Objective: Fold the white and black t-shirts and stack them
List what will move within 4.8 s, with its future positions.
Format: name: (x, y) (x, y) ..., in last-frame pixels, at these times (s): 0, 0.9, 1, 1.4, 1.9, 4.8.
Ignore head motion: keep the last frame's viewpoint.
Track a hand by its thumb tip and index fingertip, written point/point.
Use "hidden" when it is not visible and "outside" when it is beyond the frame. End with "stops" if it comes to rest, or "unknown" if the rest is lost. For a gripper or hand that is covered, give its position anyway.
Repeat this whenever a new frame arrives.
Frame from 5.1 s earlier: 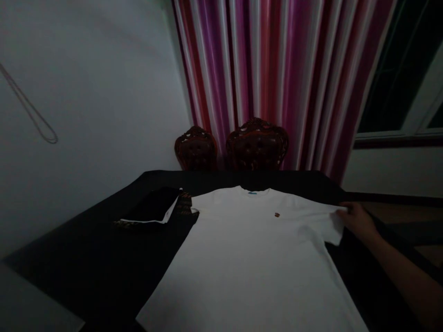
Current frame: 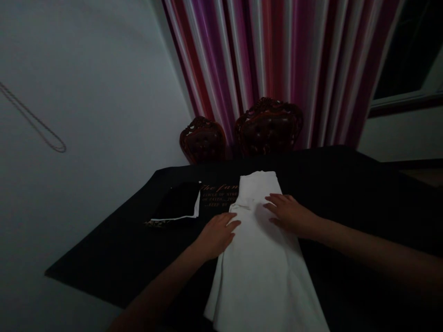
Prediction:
white t-shirt with small chest badge: (262, 240) (259, 281) (260, 283) (266, 289) (283, 322) hidden
left hand: (233, 236)/(241, 226) (209, 308)/(210, 299) (209, 315)/(215, 300) outside (219, 243)/(216, 244) unknown
right hand: (274, 219)/(264, 209) outside outside unknown

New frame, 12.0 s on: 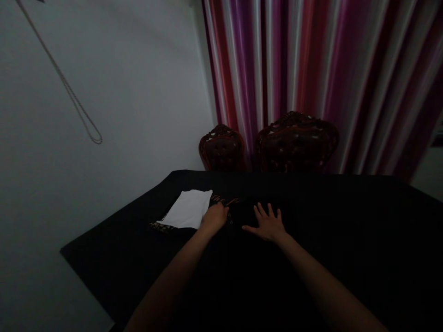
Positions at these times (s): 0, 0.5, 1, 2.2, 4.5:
black t-shirt with Chanel logo: (260, 263) (259, 260) (270, 260) (281, 275) (298, 283)
left hand: (227, 208)/(222, 210) (238, 201)/(232, 199) (251, 236)/(257, 219) (254, 243)/(261, 223) outside
right hand: (243, 226)/(255, 208) (242, 227)/(254, 208) (269, 200)/(269, 195) (263, 216)/(261, 205) outside

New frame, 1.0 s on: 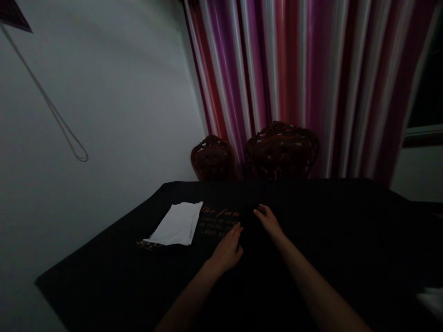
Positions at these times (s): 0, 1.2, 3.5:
black t-shirt with Chanel logo: (260, 272) (269, 287) (274, 297)
left hand: (239, 249)/(244, 230) (241, 256)/(249, 234) outside
right hand: (255, 209)/(256, 204) (250, 226)/(249, 214) outside

